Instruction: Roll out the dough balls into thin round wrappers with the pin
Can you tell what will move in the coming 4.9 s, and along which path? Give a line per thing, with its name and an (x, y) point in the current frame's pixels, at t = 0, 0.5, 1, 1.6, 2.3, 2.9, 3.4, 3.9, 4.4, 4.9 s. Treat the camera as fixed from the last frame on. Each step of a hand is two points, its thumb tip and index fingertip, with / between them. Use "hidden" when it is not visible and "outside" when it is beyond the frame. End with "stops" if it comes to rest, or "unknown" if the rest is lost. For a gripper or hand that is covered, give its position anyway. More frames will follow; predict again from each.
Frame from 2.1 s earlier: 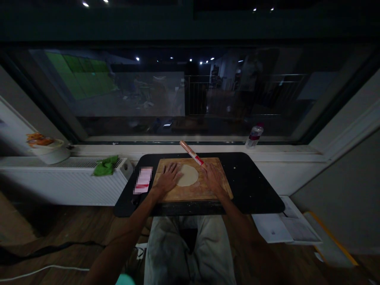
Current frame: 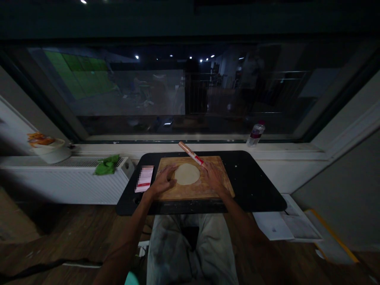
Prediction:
wooden rolling pin with red label: (194, 155) (194, 156) (194, 156) (194, 156) (194, 156) (194, 156) (194, 156) (193, 156) (194, 155) (188, 161)

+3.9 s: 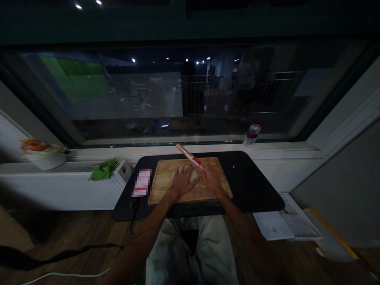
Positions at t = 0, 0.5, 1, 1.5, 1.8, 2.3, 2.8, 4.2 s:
wooden rolling pin with red label: (191, 158) (191, 157) (186, 163) (186, 172) (187, 172) (186, 177) (186, 180) (185, 187)
left hand: (198, 178)/(195, 166) (198, 179)/(196, 171) (169, 162)/(169, 155) (173, 165)/(175, 157) (176, 166)/(177, 161) (175, 174)/(176, 169) (174, 180)/(175, 173) (173, 185)/(173, 180)
right hand: (201, 168)/(199, 166) (201, 168)/(200, 166) (198, 172)/(195, 170) (199, 167)/(197, 164) (196, 167)/(196, 159) unknown

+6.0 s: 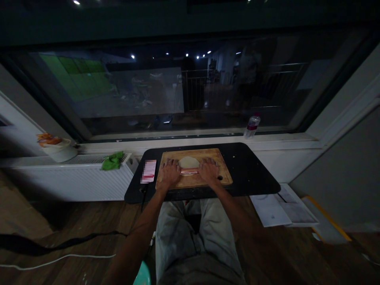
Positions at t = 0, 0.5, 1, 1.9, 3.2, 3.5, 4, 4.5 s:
wooden rolling pin with red label: (189, 172) (189, 168) (189, 164) (188, 167) (189, 163) (189, 165) (187, 168) (187, 168)
left hand: (178, 166)/(178, 161) (177, 159)/(177, 156) (178, 151)/(177, 151) (179, 155)/(176, 155) (179, 148)/(176, 149) (179, 151)/(175, 152) stops
right hand: (201, 163)/(202, 161) (200, 158)/(201, 155) (200, 150)/(201, 150) (201, 161)/(201, 153) (201, 150)/(202, 146) (200, 158)/(203, 149) (198, 166)/(203, 154) (198, 165)/(203, 155)

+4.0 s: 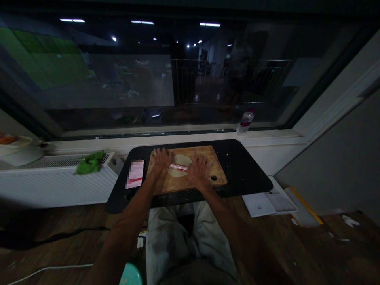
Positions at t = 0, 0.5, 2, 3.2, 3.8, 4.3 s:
left hand: (169, 152)/(165, 152) (169, 151)/(165, 150) (170, 164)/(167, 158) (168, 156)/(165, 150) (167, 148)/(166, 146) (166, 155)/(166, 149)
right hand: (191, 165)/(196, 152) (191, 164)/(196, 152) (193, 157)/(193, 148) (191, 152)/(193, 145) (190, 151)/(191, 147) (189, 162)/(193, 152)

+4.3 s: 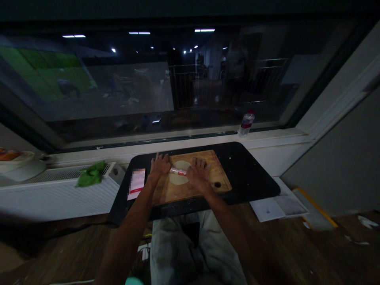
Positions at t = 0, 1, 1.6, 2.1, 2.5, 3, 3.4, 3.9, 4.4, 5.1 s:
wooden rolling pin with red label: (179, 171) (182, 168) (182, 170) (182, 175) (182, 173) (182, 167) (182, 167) (182, 171) (181, 175) (182, 178)
left hand: (167, 162)/(167, 155) (169, 157)/(168, 154) (167, 165)/(165, 158) (169, 174)/(167, 164) (169, 170)/(167, 163) (167, 156)/(165, 153) (168, 157)/(165, 154) (168, 168)/(167, 160) (169, 177)/(169, 170) (168, 177)/(167, 170)
right hand: (191, 168)/(194, 158) (195, 152)/(196, 148) (195, 159)/(197, 153) (197, 166)/(198, 155) (196, 163)/(196, 154) (193, 149)/(194, 146) (193, 152)/(193, 148) (194, 163)/(194, 155) (194, 167)/(196, 166) (196, 171)/(198, 163)

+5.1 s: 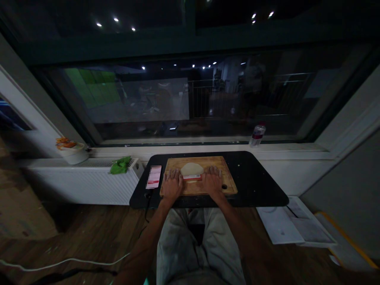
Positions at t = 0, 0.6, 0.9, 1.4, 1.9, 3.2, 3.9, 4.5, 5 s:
wooden rolling pin with red label: (192, 179) (192, 173) (192, 171) (192, 174) (194, 177) (196, 166) stops
left hand: (180, 176)/(180, 170) (180, 168)/(180, 165) (181, 164)/(180, 158) (182, 172)/(180, 166) (185, 179)/(183, 173) (196, 180)/(178, 167) (190, 179)/(186, 167) (198, 175)/(194, 164) (186, 168)/(188, 167)
right hand: (205, 173)/(208, 168) (202, 165)/(203, 162) (200, 162)/(201, 157) (201, 165)/(201, 159) (203, 169)/(202, 167) (212, 171)/(209, 164) stops

